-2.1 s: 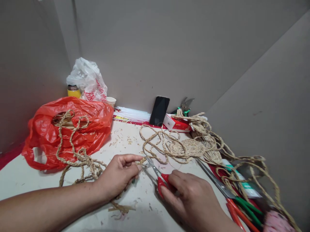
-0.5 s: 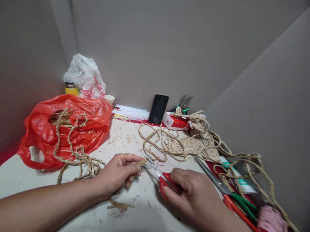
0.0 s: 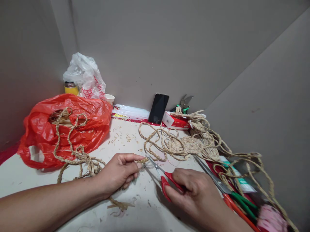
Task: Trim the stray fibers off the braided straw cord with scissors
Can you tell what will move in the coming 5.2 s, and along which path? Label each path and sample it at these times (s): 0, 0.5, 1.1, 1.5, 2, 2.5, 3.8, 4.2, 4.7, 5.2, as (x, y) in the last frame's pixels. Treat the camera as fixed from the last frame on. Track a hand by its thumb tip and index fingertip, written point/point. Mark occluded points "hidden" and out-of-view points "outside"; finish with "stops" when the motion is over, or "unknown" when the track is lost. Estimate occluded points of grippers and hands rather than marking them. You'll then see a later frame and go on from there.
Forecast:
small red-handled scissors: (161, 173) (163, 168) (156, 176) (157, 177) (155, 178) (160, 171) (156, 172) (154, 172) (152, 176) (154, 175)
braided straw cord: (142, 161) (140, 158) (143, 162) (143, 164) (142, 163) (142, 158) (138, 153) (140, 157) stops
left hand: (146, 164)/(146, 161) (144, 162)/(140, 160) (146, 166)/(142, 164) (146, 167)/(143, 167) (145, 166)/(143, 166) (141, 161)/(143, 158) (139, 154)/(137, 154) (142, 158)/(139, 157) stops
right hand: (167, 181)/(183, 196) (166, 177)/(177, 187) (162, 185)/(171, 192) (162, 186)/(172, 195) (161, 185)/(172, 199) (163, 177)/(172, 190) (161, 178)/(170, 185) (160, 179)/(166, 184) (157, 183)/(165, 191) (159, 182)/(167, 192)

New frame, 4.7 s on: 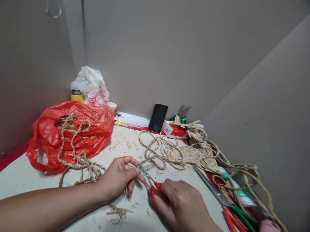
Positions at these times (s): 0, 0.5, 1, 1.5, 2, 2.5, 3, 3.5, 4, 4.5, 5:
small red-handled scissors: (151, 184) (153, 183) (169, 175) (176, 171) (172, 168) (159, 158) (157, 146) (153, 152) (148, 158) (147, 162) (146, 163)
braided straw cord: (140, 165) (140, 163) (152, 185) (154, 181) (150, 176) (145, 175) (140, 159) (137, 169) (137, 171) (136, 171) (132, 163)
left hand: (143, 167)/(139, 167) (142, 166)/(138, 165) (153, 186)/(149, 188) (153, 188)/(152, 184) (142, 185)/(149, 184) (145, 196)/(141, 185) (138, 173)/(138, 171) (138, 173)/(138, 172) (140, 181)/(136, 183) (136, 183)/(140, 175) (132, 165)/(132, 168)
right hand: (157, 191)/(164, 201) (159, 191)/(166, 201) (158, 178)/(161, 192) (166, 172)/(168, 184) (166, 170)/(164, 176) (154, 160)/(152, 153) (151, 147)/(151, 141) unknown

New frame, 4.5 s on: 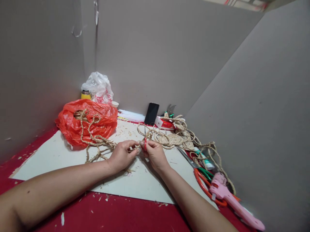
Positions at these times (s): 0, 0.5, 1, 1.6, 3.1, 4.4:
small red-handled scissors: (145, 142) (145, 141) (142, 149) (142, 149) (147, 140) (154, 137)
braided straw cord: (138, 147) (135, 141) (134, 139) (135, 140) (139, 146) (143, 146)
left hand: (139, 152)/(141, 147) (136, 142)/(135, 145) (135, 141)/(133, 142) (134, 144)/(134, 143) (139, 146)/(138, 147) (143, 150)/(142, 150)
right hand: (141, 141)/(139, 143) (142, 144)/(147, 151) (145, 154)/(149, 155) (144, 154)/(150, 158) (143, 140)/(146, 149) (148, 136)/(150, 145)

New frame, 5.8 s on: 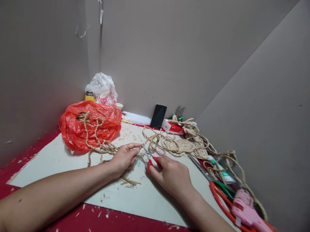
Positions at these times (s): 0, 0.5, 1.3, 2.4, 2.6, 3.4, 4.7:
right hand: (153, 164)/(158, 167) (156, 162)/(161, 169) (154, 164)/(161, 171) (157, 164)/(163, 174) (155, 166)/(163, 173) (156, 166)/(161, 175) (156, 167)/(163, 173)

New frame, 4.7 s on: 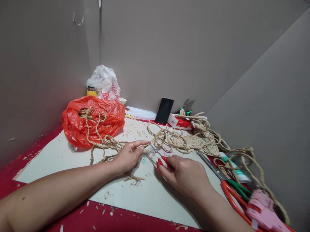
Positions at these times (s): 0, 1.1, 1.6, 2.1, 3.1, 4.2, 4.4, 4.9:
small red-handled scissors: (159, 157) (158, 156) (158, 157) (157, 157) (157, 158) (168, 150) (165, 151) (178, 147)
braided straw cord: (145, 146) (146, 144) (146, 144) (146, 146) (147, 147) (153, 152) (155, 155) (157, 152)
left hand: (145, 147)/(150, 144) (148, 144)/(147, 146) (147, 144)/(148, 145) (146, 147)/(148, 146) (146, 148)/(150, 148) (148, 150)/(151, 153) (153, 157)/(154, 157) (151, 157)/(155, 159)

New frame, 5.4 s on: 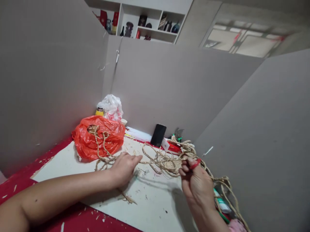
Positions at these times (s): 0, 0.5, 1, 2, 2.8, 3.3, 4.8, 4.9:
small red-handled scissors: (198, 161) (231, 121) (183, 137) (161, 162) (155, 167) (151, 169) stops
braided straw cord: (153, 163) (172, 96) (150, 156) (150, 166) (142, 154) (142, 155) (141, 158) (141, 159)
left hand: (131, 167)/(141, 159) (128, 76)/(129, 79) unknown
right hand: (186, 157)/(187, 161) (215, 117)/(218, 122) (175, 137)/(175, 144) (155, 161)/(156, 169) (156, 171)/(160, 175) (154, 174)/(157, 176) (151, 173)/(157, 180) (152, 173)/(157, 181)

